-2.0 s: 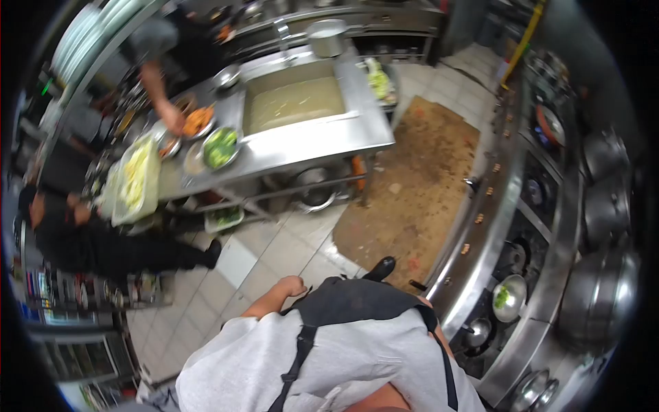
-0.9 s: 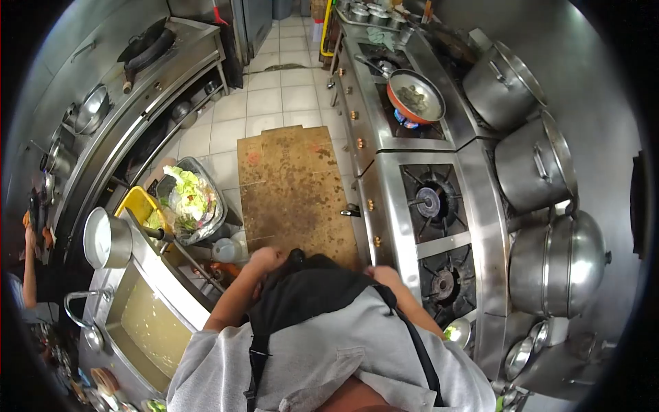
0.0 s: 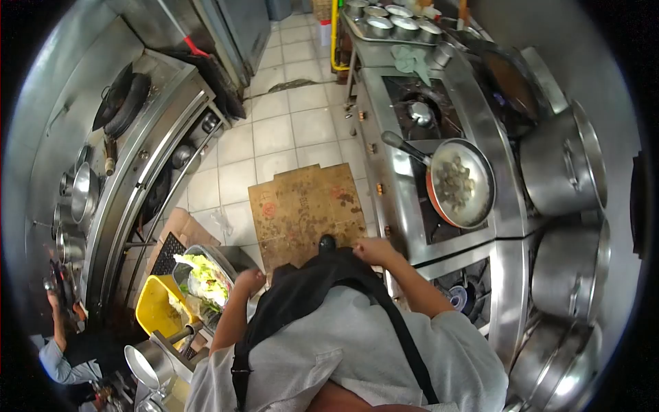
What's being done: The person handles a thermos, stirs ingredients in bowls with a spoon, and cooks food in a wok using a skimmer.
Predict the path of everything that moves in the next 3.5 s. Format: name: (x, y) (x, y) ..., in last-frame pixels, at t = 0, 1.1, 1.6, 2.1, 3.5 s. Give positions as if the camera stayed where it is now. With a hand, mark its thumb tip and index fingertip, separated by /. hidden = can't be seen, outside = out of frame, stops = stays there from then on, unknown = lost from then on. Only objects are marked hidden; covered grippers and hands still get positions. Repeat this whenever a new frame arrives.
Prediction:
green cloth: (411, 63) (411, 63) (411, 63) (388, 56) (397, 38)
left hand: (265, 273)/(261, 272) (238, 121)/(235, 126) (249, 112)/(248, 117) (282, 53)/(278, 57) (347, 17)/(350, 17)
right hand: (355, 250)/(359, 246) (306, 69)/(315, 68) (377, 53)/(385, 54) (387, 54)/(393, 47) (393, 34)/(406, 40)

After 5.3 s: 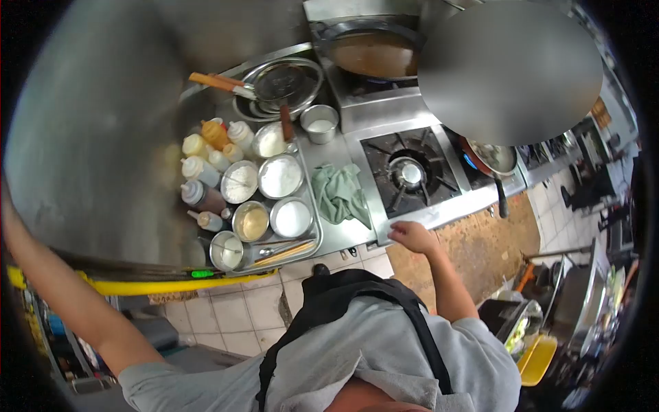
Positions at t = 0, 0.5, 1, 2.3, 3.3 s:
mesh skimmer with dark wooden handle: (282, 95) (282, 95) (282, 95) (403, 2) (376, 48)

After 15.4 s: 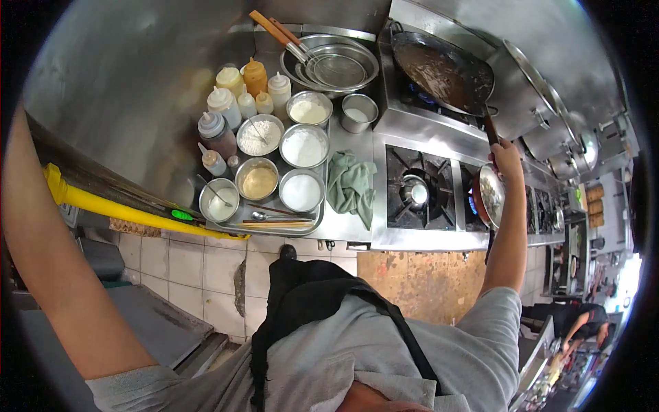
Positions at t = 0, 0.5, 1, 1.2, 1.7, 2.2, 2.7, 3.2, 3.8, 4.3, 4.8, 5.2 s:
mesh skimmer with dark wooden handle: (478, 95) (456, 95) (448, 93) (479, 57) (476, 66) (453, 74) (549, 220) (478, 373) outside (465, 392) (569, 305) (416, 29)
right hand: (494, 143)/(492, 145) (487, 143)/(483, 149) (479, 130)/(473, 135) (514, 97)/(508, 103) (497, 84)/(493, 88) (482, 110)/(478, 111) (519, 299)/(515, 282) (462, 375)/(459, 376) outside (449, 394)/(448, 394) (529, 318)/(533, 306) (468, 299)/(470, 292)

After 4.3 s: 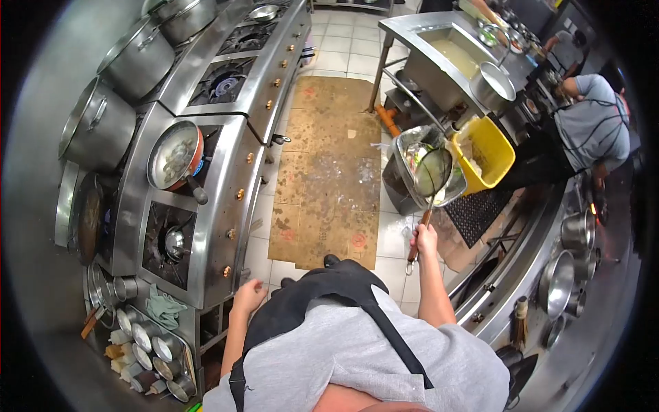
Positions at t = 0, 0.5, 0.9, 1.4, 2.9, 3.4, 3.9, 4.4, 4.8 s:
mesh skimmer with dark wooden handle: (432, 187) (210, 80) (60, 295) (105, 298) stops
left hand: (267, 288)/(261, 281) (215, 253)/(208, 242) (99, 314)/(104, 318) (114, 311)/(122, 305) (208, 289)/(200, 288) stops
right hand: (419, 220)/(419, 221) (187, 219)/(182, 199) (197, 278)/(194, 269) (314, 267)/(319, 261) (367, 235)/(369, 236) (364, 226)/(366, 228) (366, 230)/(370, 230) (347, 228)/(350, 226) (354, 230)/(358, 227)

